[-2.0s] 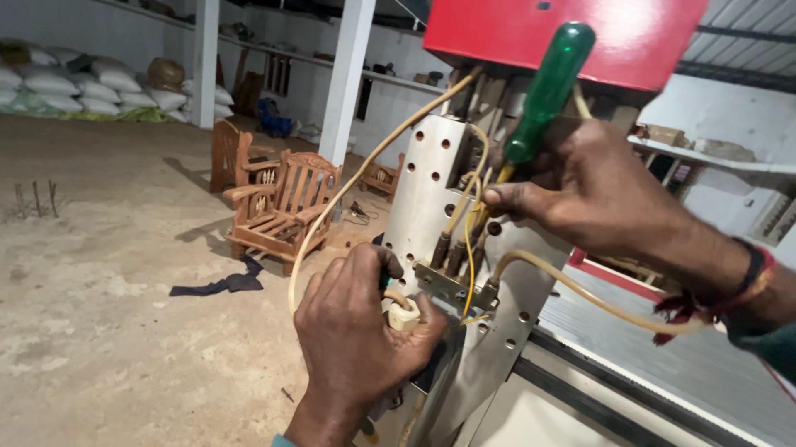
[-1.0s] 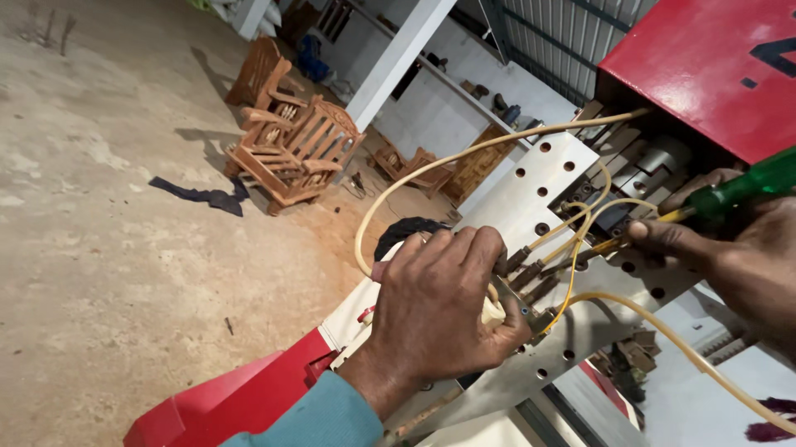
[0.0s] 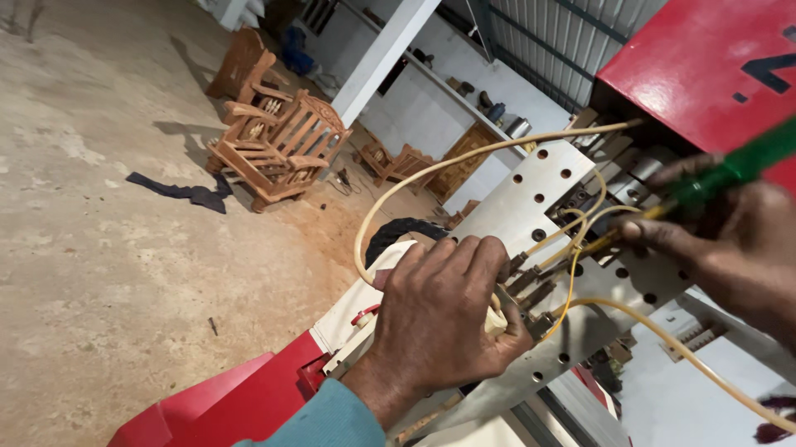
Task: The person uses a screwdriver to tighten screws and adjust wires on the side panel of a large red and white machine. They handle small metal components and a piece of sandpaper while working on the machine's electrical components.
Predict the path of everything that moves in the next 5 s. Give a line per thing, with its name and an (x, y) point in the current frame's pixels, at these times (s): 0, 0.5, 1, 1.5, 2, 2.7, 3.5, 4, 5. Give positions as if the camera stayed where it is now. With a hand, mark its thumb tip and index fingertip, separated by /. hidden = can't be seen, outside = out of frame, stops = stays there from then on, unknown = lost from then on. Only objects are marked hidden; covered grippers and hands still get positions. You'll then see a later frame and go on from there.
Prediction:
green-handled screwdriver with yellow shaft: (690, 192) (656, 176) (644, 182) (639, 195) (658, 198) (664, 212) (663, 212) (642, 207) (646, 203)
right hand: (637, 230)/(653, 191) (613, 220)/(630, 192) (599, 229)/(604, 207) (585, 231)/(594, 240) (601, 222)/(601, 227) (609, 240)/(608, 243) (600, 240)/(600, 241) (595, 246)/(612, 246) (600, 236)/(600, 246)

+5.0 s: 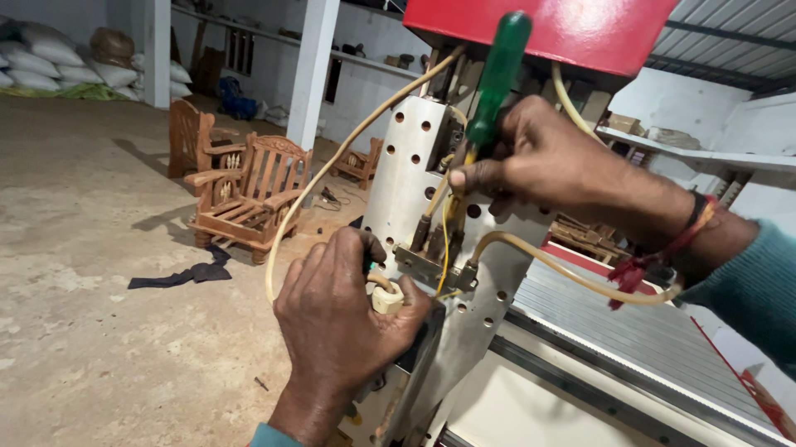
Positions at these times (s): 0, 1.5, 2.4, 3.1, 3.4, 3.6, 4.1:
green-handled screwdriver with yellow shaft: (481, 130) (489, 121) (462, 137) (476, 133) (470, 126) (479, 123) (459, 136)
right hand: (456, 178)/(467, 185) (456, 170)/(464, 178) (435, 188)/(449, 180) (450, 178)/(460, 180) (442, 177)/(454, 180) (447, 169)/(453, 173) (441, 183)/(458, 177)

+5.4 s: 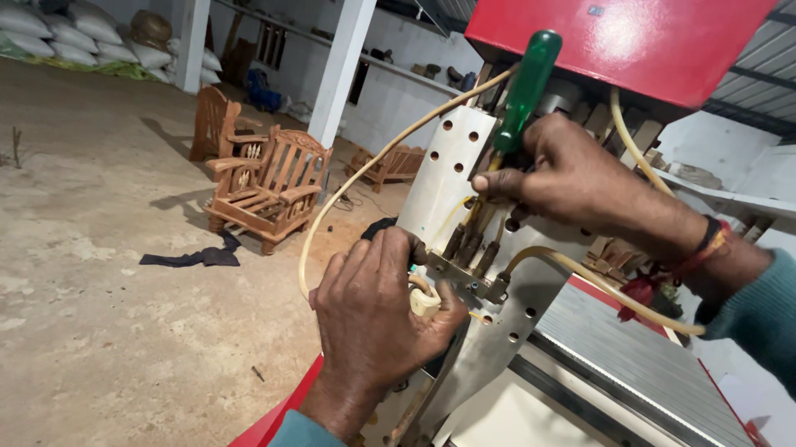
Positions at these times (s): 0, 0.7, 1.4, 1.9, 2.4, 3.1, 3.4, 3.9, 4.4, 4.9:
green-handled screwdriver with yellow shaft: (506, 139) (525, 145) (528, 128) (505, 136) (510, 140) (519, 150) (502, 156) (519, 143) (522, 151) (523, 156)
right hand: (479, 184)/(500, 194) (497, 195)/(501, 189) (485, 176)/(488, 180) (480, 181)/(484, 187) (484, 186)/(491, 193) (493, 193)/(493, 185) (485, 198)/(492, 201) (485, 187)/(487, 185) (488, 196)/(489, 190) (491, 200)/(493, 192)

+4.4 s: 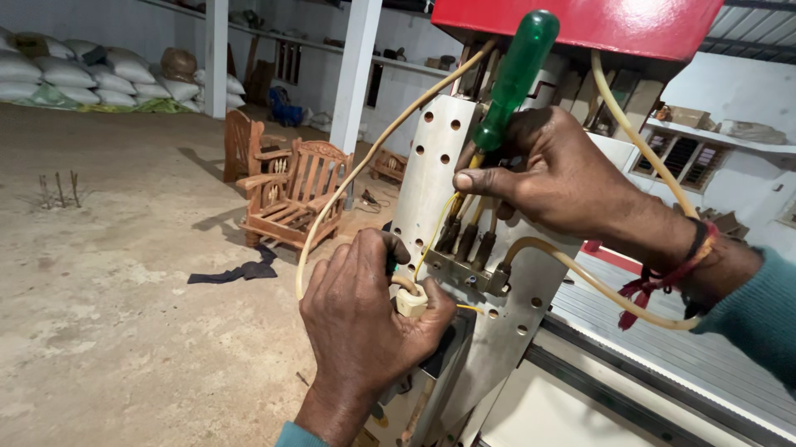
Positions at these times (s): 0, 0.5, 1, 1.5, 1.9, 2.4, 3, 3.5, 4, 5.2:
green-handled screwdriver with yellow shaft: (490, 134) (492, 138) (491, 138) (492, 136) (486, 150) (490, 138) (483, 140) (493, 116) (518, 103) (509, 143)
right hand: (460, 184)/(464, 178) (464, 188)/(468, 179) (465, 188)/(474, 184) (465, 192)/(474, 186) (468, 202)/(472, 193) (468, 189)/(472, 178) (465, 185)/(474, 189) (469, 172)/(479, 176) (498, 163)/(500, 158) (485, 191)/(491, 180)

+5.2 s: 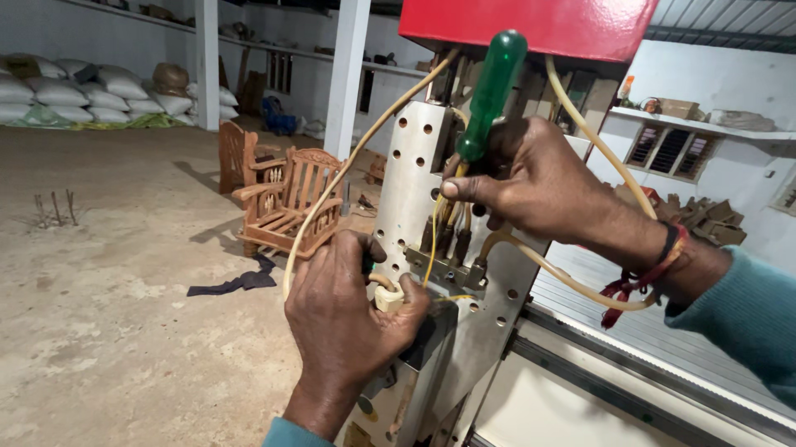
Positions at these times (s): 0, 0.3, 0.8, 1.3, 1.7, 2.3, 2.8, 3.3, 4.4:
green-handled screwdriver with yellow shaft: (470, 145) (474, 142) (477, 147) (498, 147) (494, 151) (488, 154) (496, 143) (517, 160) (487, 145)
right hand: (450, 190)/(457, 180) (455, 190)/(458, 185) (460, 194)/(471, 191) (479, 193)/(489, 186) (477, 204)/(479, 191) (475, 205)/(480, 197) (480, 191)/(482, 185) (483, 212)/(503, 205) (462, 207)/(482, 222)

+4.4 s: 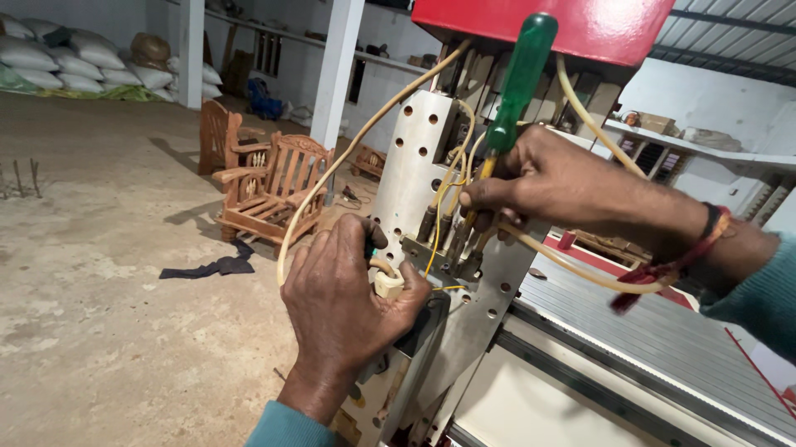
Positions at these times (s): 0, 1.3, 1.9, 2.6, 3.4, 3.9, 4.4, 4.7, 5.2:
green-handled screwdriver with yellow shaft: (501, 135) (515, 148) (510, 154) (523, 124) outside (616, 446) outside outside (449, 394)
left hand: (404, 263)/(368, 238) (410, 261)/(375, 241) (410, 262)/(376, 243) (412, 262)/(376, 240) (411, 263)/(374, 244) (413, 263)/(375, 232) (441, 319)/(429, 280) outside (439, 428)/(434, 388)
right hand: (473, 197)/(491, 213) (480, 203)/(487, 203) (477, 215)/(485, 228) (485, 189)/(496, 207) outside/(780, 220) (559, 390)/(563, 364) (550, 412)/(554, 395) (532, 434)/(533, 399) (564, 393)/(572, 368)

